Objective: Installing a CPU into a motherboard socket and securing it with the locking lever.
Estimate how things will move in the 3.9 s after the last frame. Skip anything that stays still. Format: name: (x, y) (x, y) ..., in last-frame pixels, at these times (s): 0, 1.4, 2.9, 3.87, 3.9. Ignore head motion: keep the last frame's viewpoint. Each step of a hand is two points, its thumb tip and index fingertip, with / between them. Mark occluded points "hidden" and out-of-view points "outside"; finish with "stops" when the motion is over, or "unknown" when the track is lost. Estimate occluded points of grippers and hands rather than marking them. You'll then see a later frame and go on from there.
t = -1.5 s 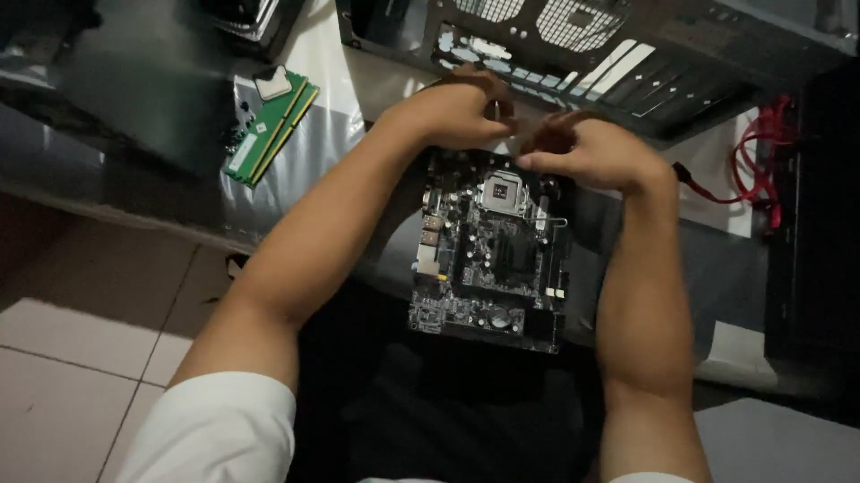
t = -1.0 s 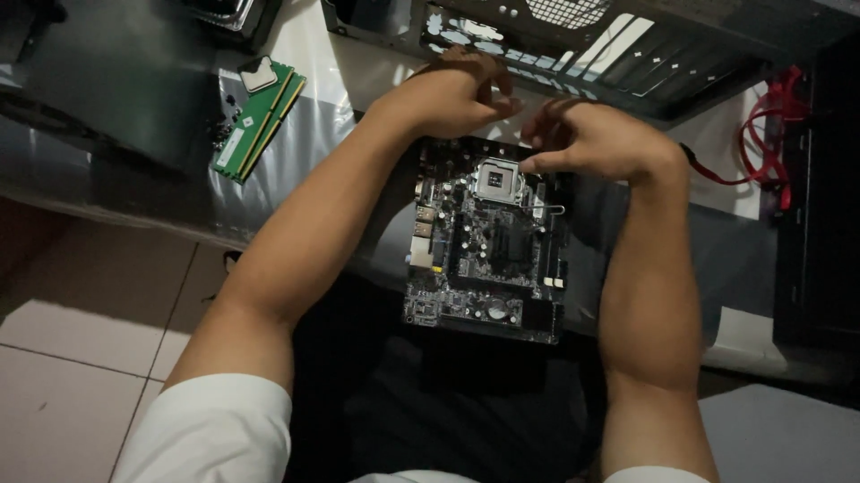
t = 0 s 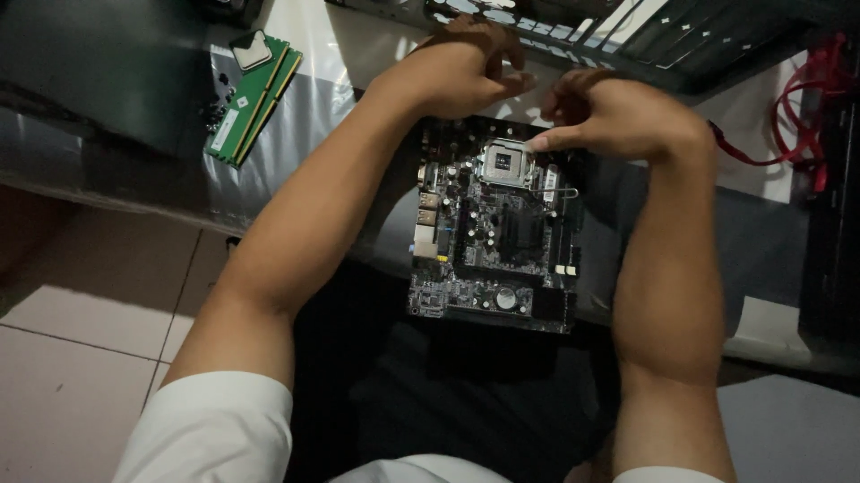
left hand: (526, 84)/(513, 64) (531, 77)/(510, 59) (531, 148)/(516, 132) (516, 125)/(499, 120) (514, 124)/(500, 119)

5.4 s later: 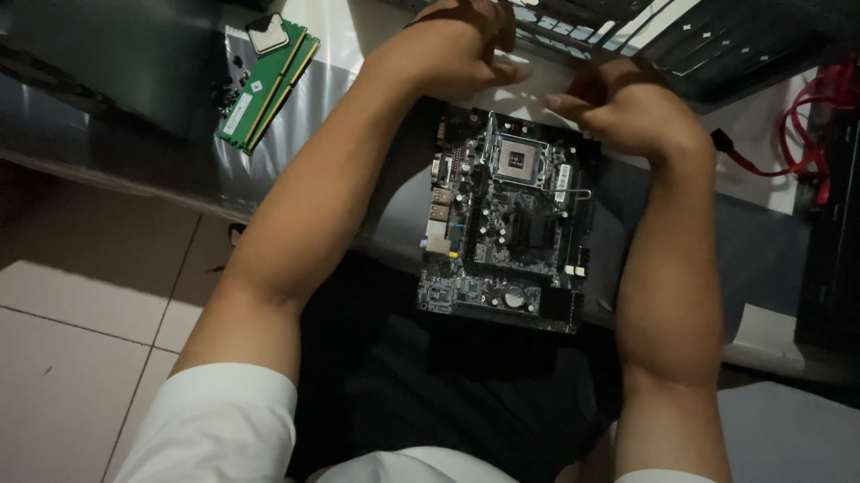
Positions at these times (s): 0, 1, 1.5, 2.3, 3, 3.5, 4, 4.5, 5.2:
hinged metal socket load plate: (492, 145) (494, 134) (494, 128) (496, 125) (496, 132) stops
left hand: (520, 74)/(496, 54) (502, 121)/(491, 78) (476, 115)/(485, 76) (477, 99)/(491, 72) (479, 107)/(491, 77) (535, 102)/(495, 76) (515, 118)/(502, 69) (508, 113)/(503, 70) (516, 109)/(503, 67)
right hand: (553, 107)/(589, 127) (556, 104)/(577, 125) (545, 120)/(574, 121) (548, 119)/(566, 127) (551, 127)/(573, 122) (535, 115)/(568, 123) (536, 125)/(564, 127) (545, 123)/(560, 116) (533, 121)/(564, 127)

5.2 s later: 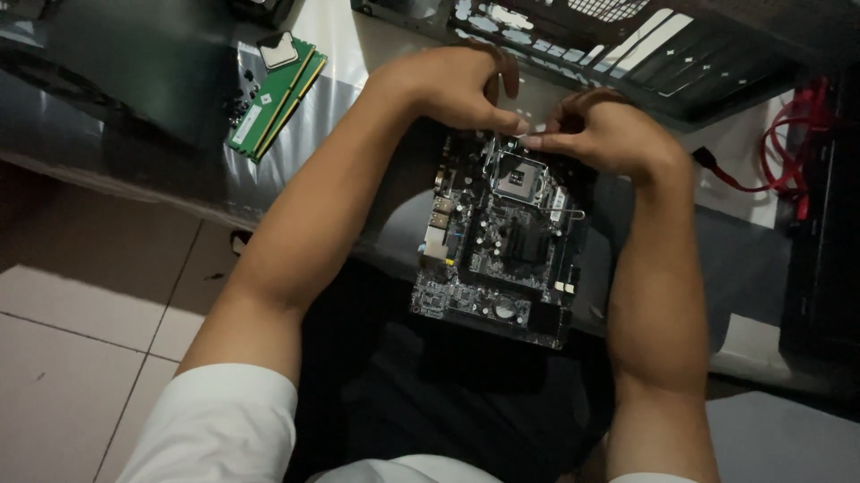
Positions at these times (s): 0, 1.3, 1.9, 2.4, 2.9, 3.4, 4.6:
square silver CPU: (278, 51) (278, 51) (278, 51) (278, 51) (278, 51) hidden (292, 71)
left hand: (513, 133)/(501, 93) (513, 124)/(505, 86) (518, 126)/(500, 95) (515, 126)/(500, 90) (513, 124)/(495, 92) (401, 65)/(390, 42) (285, 93)/(287, 63)
right hand: (529, 144)/(559, 150) (554, 137)/(561, 138) (549, 137)/(563, 138) (532, 134)/(559, 142) (549, 140)/(557, 140) (547, 142)/(547, 146) (536, 143)/(542, 149)

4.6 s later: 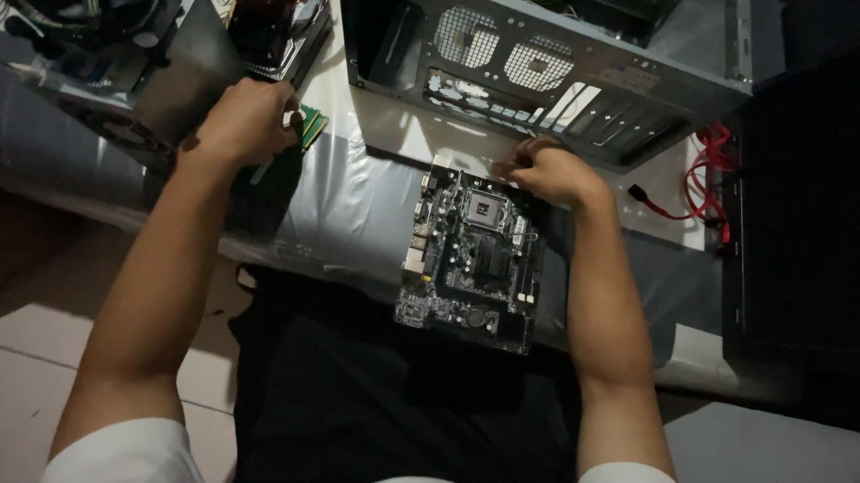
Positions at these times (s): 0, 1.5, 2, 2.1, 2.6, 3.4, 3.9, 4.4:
square silver CPU: (290, 118) (482, 118) (488, 142) (488, 143) (483, 136) (483, 139) (480, 141) (482, 134)
left hand: (284, 136)/(287, 112) (475, 128)/(471, 122) (482, 137)/(484, 136) (484, 138)/(483, 138) (478, 124)/(481, 120) (483, 126)/(488, 128) (483, 120)/(484, 121) (474, 126)/(483, 120)
right hand: (500, 173)/(507, 178) (512, 130)/(505, 114) (505, 130)/(505, 140) (501, 132)/(503, 141) (498, 134)/(496, 142) (511, 115)/(507, 147) (494, 143)/(495, 150) (479, 159)/(489, 126)

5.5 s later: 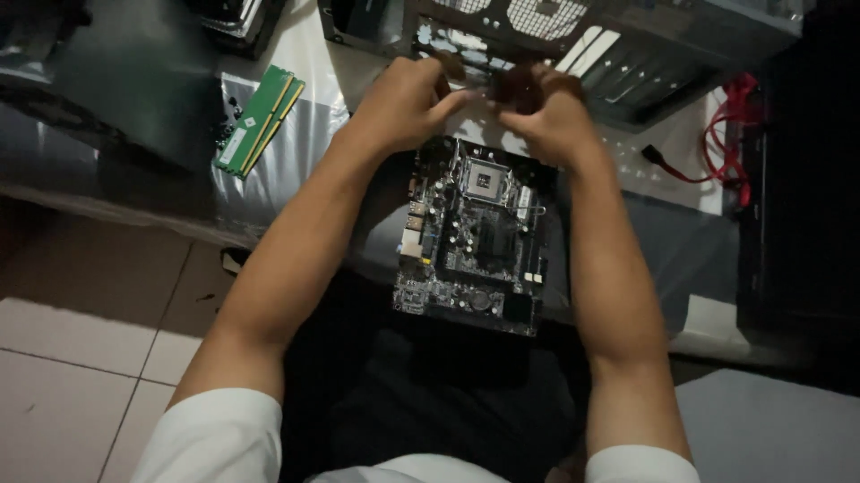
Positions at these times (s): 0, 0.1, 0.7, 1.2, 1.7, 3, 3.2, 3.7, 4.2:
black motherboard: (474, 236) (474, 236) (474, 236) (474, 247) (456, 238) (431, 202) (429, 206) (430, 196) (430, 198)
left hand: (469, 99)/(453, 85) (463, 98)/(452, 87) (449, 367)/(453, 338) (462, 332)/(468, 319) (427, 314)/(417, 292) (352, 180)/(361, 182) (357, 177)/(368, 168) (359, 178)/(351, 152) (361, 161)/(345, 156)
right hand: (497, 121)/(515, 82) (501, 135)/(519, 96) (498, 121)/(507, 103) (501, 127)/(507, 131) (518, 129)/(513, 120) (545, 127)/(541, 108) (539, 133)/(547, 122) (535, 132)/(545, 120) (541, 144)/(538, 129)

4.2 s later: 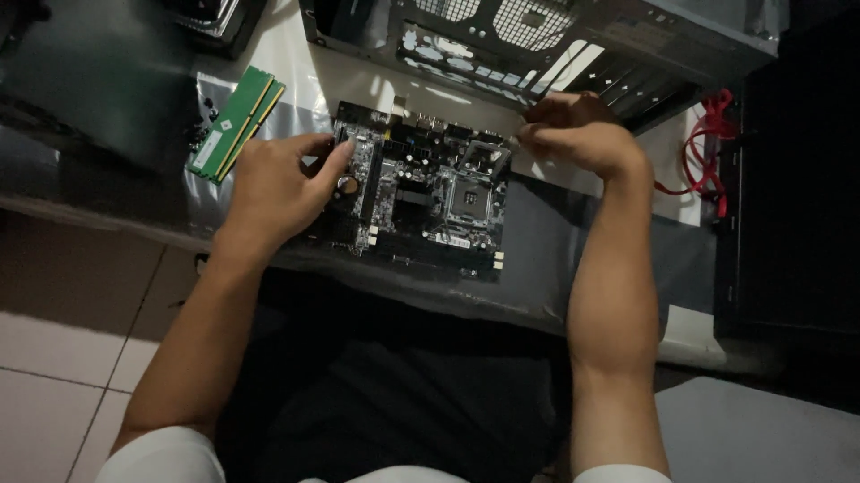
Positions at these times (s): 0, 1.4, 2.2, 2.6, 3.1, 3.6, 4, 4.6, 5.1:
left hand: (346, 149)/(330, 145) (477, 73)/(481, 83) (464, 26)/(487, 89) outside/(514, 84) outside/(515, 81) (422, 0)/(511, 84) outside/(500, 53) (426, 0)/(510, 71) (435, 17)/(524, 90)
right hand: (524, 141)/(522, 127) (480, 123)/(499, 52) (484, 101)/(508, 58) (483, 101)/(497, 52) (472, 101)/(493, 58) (479, 99)/(502, 60) (486, 95)/(510, 60) (485, 95)/(516, 63) (477, 97)/(512, 59)

